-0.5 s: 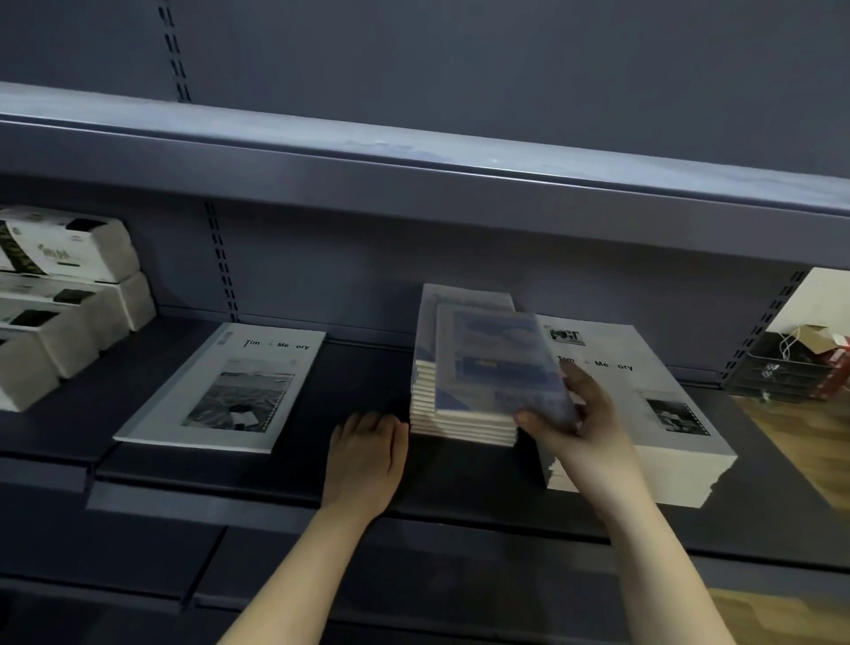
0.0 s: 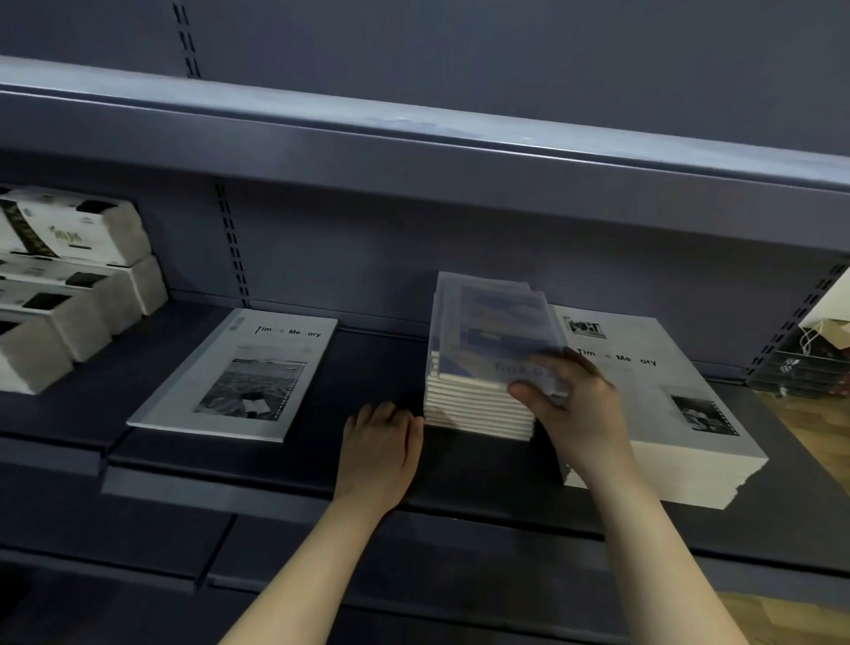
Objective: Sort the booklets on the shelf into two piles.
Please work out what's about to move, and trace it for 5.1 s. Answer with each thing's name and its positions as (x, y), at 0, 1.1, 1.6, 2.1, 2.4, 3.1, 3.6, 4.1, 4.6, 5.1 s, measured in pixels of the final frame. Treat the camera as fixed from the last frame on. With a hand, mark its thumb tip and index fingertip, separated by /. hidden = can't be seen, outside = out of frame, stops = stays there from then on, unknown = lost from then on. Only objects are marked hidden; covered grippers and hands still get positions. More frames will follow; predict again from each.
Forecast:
small blue booklet: (499, 338) (492, 313) (498, 317) stops
large white booklet with sea photo: (247, 371) (247, 371) (249, 370) (266, 375) (292, 339) (371, 309) (566, 329) (667, 376) (657, 382) (654, 382)
left hand: (415, 415)/(408, 434) (388, 412)/(389, 421) (248, 399)/(185, 383) (215, 380)/(194, 378) (241, 365)/(233, 365) (291, 344)/(281, 335) (469, 355)/(482, 355) (510, 444)/(503, 450) (502, 444)/(501, 448) (501, 445)/(501, 448)
right hand: (513, 387)/(527, 358) (510, 384)/(512, 359) (472, 468)/(470, 461) (472, 469)/(470, 460) (472, 471)/(471, 462) (525, 396)/(496, 409) (654, 394)/(650, 379) (766, 428)/(758, 420) (761, 426)/(738, 428) (693, 460)/(709, 422)

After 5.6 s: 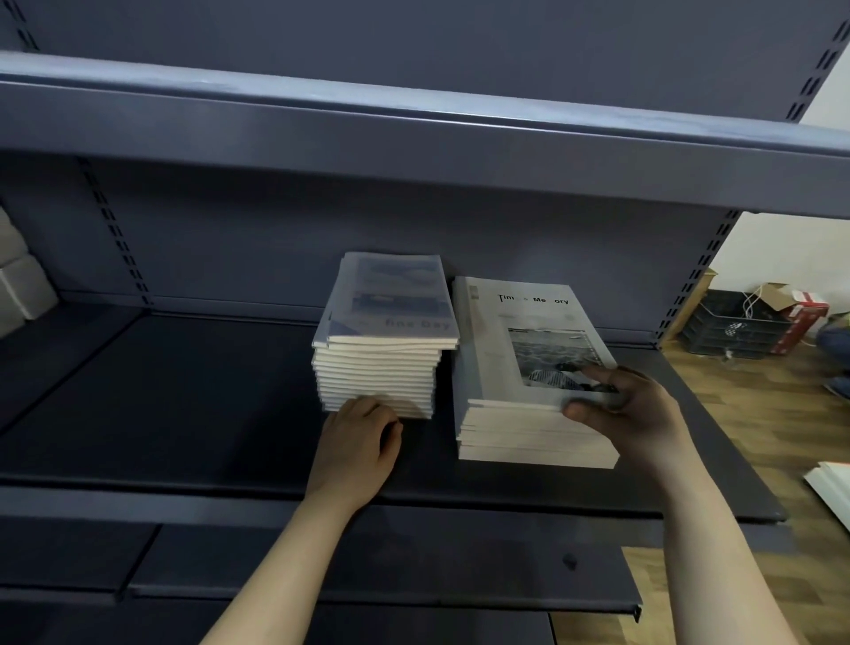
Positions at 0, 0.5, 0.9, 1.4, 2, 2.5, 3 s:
left hand: (395, 423)/(398, 427) (389, 428)/(392, 432) (284, 349)/(279, 327) (322, 336)/(317, 296) (338, 346)/(331, 315) (505, 453)/(481, 404) (480, 445)/(467, 394)
right hand: (562, 406)/(577, 365) (558, 406)/(582, 374) (444, 358)/(446, 328) (416, 342)/(417, 318) (445, 345)/(452, 325) (637, 398)/(613, 402) (633, 404)/(606, 409)

